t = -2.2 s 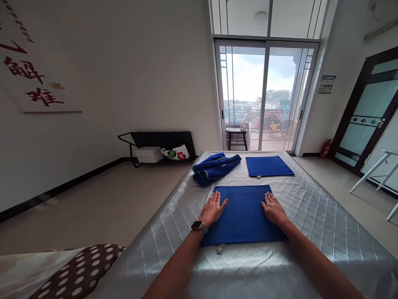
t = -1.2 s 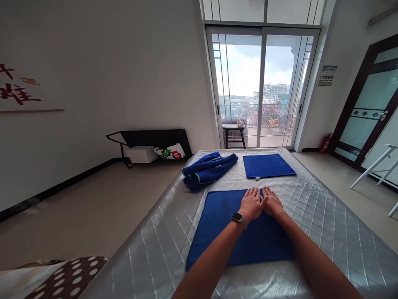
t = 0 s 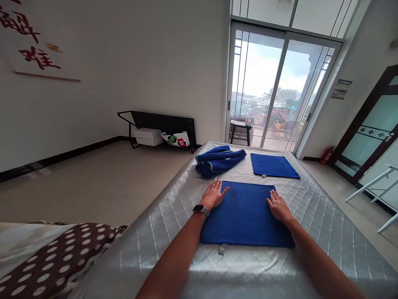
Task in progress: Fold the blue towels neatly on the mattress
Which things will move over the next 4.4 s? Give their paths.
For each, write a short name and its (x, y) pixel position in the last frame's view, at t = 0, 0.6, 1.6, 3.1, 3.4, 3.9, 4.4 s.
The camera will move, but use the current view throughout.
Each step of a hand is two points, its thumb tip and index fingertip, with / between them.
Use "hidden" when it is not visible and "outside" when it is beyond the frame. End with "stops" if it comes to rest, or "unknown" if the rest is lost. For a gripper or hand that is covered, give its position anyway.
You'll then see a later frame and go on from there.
left hand: (228, 187)/(221, 181) (266, 202)/(264, 191) (228, 193)/(220, 186) (223, 208)/(220, 198) (223, 209)/(219, 198) (208, 204)/(205, 197) (204, 197)/(205, 198)
right hand: (267, 198)/(270, 190) (266, 198)/(269, 190) (268, 207)/(270, 197) (268, 208)/(270, 198) (270, 215)/(272, 204) (272, 228)/(274, 215) (277, 229)/(272, 222)

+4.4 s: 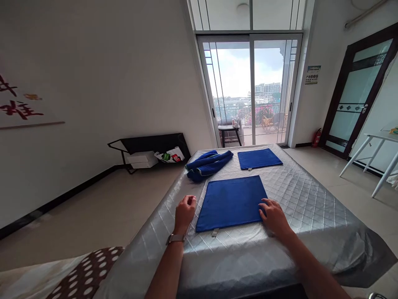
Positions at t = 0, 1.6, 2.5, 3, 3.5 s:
left hand: (195, 196)/(196, 198) (205, 229)/(204, 230) (204, 229)/(205, 228) (204, 228)/(205, 226) (208, 230)/(205, 227)
right hand: (261, 208)/(258, 204) (274, 221)/(268, 221) (275, 215)/(269, 219) (271, 208)/(265, 210) (270, 202)/(265, 204)

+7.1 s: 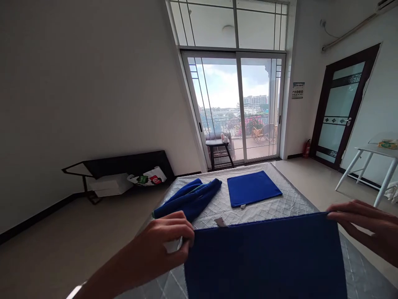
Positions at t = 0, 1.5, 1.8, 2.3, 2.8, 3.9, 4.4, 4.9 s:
folded blue towel with tag: (264, 259) (253, 187) stops
blue towel with green trim: (196, 204) (196, 204) (196, 204) (196, 204) (196, 204) (206, 281) outside outside
left hand: (188, 237)/(188, 251) (234, 202)/(235, 204) (246, 202)/(247, 195) (235, 224)/(234, 216) (175, 266)/(182, 269) (179, 269)/(172, 295) unknown
right hand: (343, 224)/(325, 216) (281, 193)/(279, 196) (270, 195)/(268, 190) (272, 198)/(270, 192) (207, 225)/(202, 222) (198, 291)/(214, 287) unknown

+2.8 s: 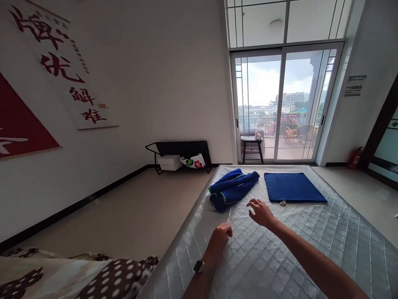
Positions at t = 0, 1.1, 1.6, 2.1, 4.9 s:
blue towel with green trim: (237, 191) (267, 251) (274, 275) outside hidden
left hand: (226, 234)/(231, 238) (243, 234)/(235, 252) unknown
right hand: (250, 210)/(246, 206) (269, 253)/(275, 257) unknown

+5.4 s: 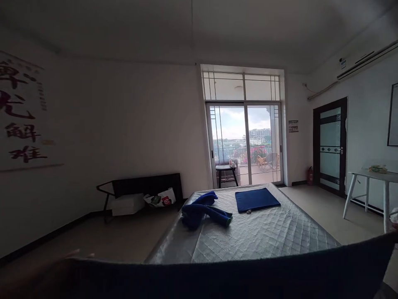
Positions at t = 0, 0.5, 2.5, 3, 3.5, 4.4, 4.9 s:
blue towel with green trim: hidden (237, 268) (248, 261) (248, 261) (248, 261) (242, 255) (241, 245)
loosely rolled blue towel: (209, 212) (209, 212) (206, 207) (205, 202) stops

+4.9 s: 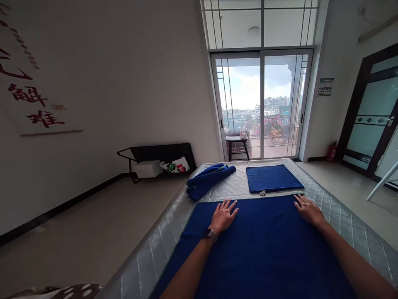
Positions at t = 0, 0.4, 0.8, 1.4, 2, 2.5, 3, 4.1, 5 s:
left hand: (237, 209)/(236, 201) (207, 209)/(206, 202) (242, 211)/(242, 202) (213, 215)/(210, 207) (207, 214)/(203, 206) (204, 215)/(202, 206) (277, 222)/(275, 209) (202, 228)/(197, 217) (198, 231)/(193, 219)
right hand: (295, 202)/(294, 195) (295, 202)/(293, 195) (295, 202)/(293, 194) (294, 202)/(294, 194) (297, 203)/(294, 195) (297, 211)/(296, 202) (296, 210)/(295, 201) (301, 214)/(300, 204) (299, 214)/(299, 205)

